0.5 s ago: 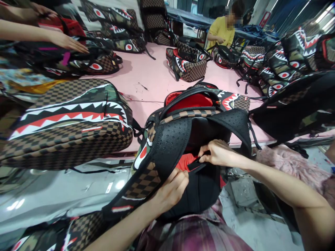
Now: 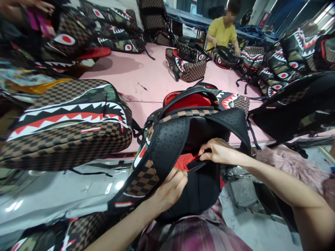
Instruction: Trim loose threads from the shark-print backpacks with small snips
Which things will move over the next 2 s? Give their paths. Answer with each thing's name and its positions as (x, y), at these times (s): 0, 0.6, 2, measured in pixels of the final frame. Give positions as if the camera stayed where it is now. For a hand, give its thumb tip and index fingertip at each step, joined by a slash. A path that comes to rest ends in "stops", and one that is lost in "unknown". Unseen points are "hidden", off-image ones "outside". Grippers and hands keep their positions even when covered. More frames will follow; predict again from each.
checkered shark-print backpack: (186, 156) (179, 155) (181, 147)
small dark thread snips: (207, 151) (222, 143) (210, 123)
left hand: (181, 182)/(188, 176) (172, 145)/(182, 134) (200, 124)/(198, 124)
right hand: (200, 159)/(198, 158) (214, 143)/(212, 136) (205, 122)/(202, 124)

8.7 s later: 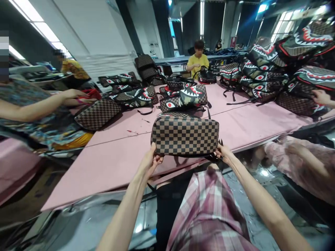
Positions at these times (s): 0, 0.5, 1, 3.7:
checkered shark-print backpack: (185, 132) (177, 173) (176, 170) (182, 173)
small dark thread snips: (220, 145) (219, 170) hidden hidden
left hand: (156, 144)/(159, 149) (149, 202)/(149, 202) (182, 175)/(183, 168) (197, 170)/(199, 161)
right hand: (214, 143)/(217, 150) (214, 170)/(214, 172) (192, 164)/(191, 155) unknown

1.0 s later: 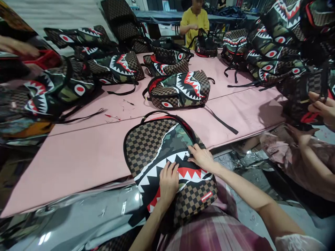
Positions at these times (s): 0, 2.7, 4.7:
checkered shark-print backpack: (170, 167) (178, 172) (181, 179)
left hand: (177, 172)/(179, 164) (196, 169)/(198, 157) (185, 160)/(186, 162)

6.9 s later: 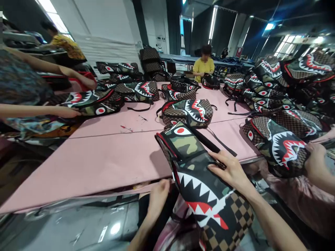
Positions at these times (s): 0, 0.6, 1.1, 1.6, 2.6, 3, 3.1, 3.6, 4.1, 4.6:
checkered shark-print backpack: (205, 187) (208, 184) (208, 179) (207, 173) (205, 169) (203, 167) (202, 168) (200, 171) (186, 193) (174, 203)
small dark thread snips: (219, 165) (228, 161) (234, 157) (224, 177) (206, 210) (204, 207) (204, 207) (207, 195) (211, 180) (189, 201)
left hand: (166, 175)/(170, 180) (192, 159)/(188, 160) (162, 140)/(161, 145) (181, 184)/(181, 183) (166, 161)/(167, 161) (188, 195)/(185, 192) (192, 200)/(188, 199) (200, 162)/(195, 163) (199, 164)/(201, 165) (182, 178)/(188, 174)
right hand: (209, 163)/(206, 152) (205, 165)/(196, 157) (224, 152)/(223, 155) (224, 146)/(222, 147) (203, 204)/(197, 203) (204, 207)/(197, 202) (204, 207)/(197, 202) (215, 185)/(205, 184) (206, 178)/(202, 177) (182, 213)/(190, 211)

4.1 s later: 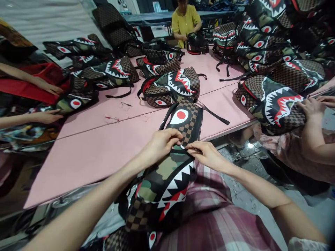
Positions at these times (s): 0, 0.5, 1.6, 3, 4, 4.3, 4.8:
checkered shark-print backpack: (167, 167) (157, 178) (164, 169) (152, 167) (160, 167) stops
small dark thread snips: (194, 151) (171, 173) hidden (191, 175) (197, 175) (196, 158) (188, 157)
left hand: (178, 139)/(182, 139) (166, 155)/(171, 150) (160, 203)/(164, 203) (161, 196)/(166, 192) (177, 176)/(179, 181) (175, 177)/(174, 179) (179, 175)/(180, 180)
right hand: (188, 151)/(185, 151) (165, 184)/(173, 182) (182, 196)/(182, 198) (178, 181)/(181, 183) (190, 178)/(189, 179) (195, 165)/(188, 156) (189, 162)/(183, 153)

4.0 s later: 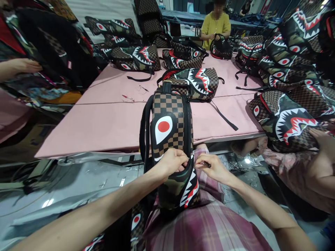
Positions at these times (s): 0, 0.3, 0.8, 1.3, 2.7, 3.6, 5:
small dark thread snips: (204, 165) (208, 147) (201, 144) (191, 150) (189, 151) (190, 152) hidden
right hand: (196, 165)/(195, 166) (206, 153)/(201, 144) (200, 149)/(197, 140) (192, 147)/(198, 149) (192, 142)/(196, 148) (192, 144)/(196, 149) (185, 144)/(187, 148)

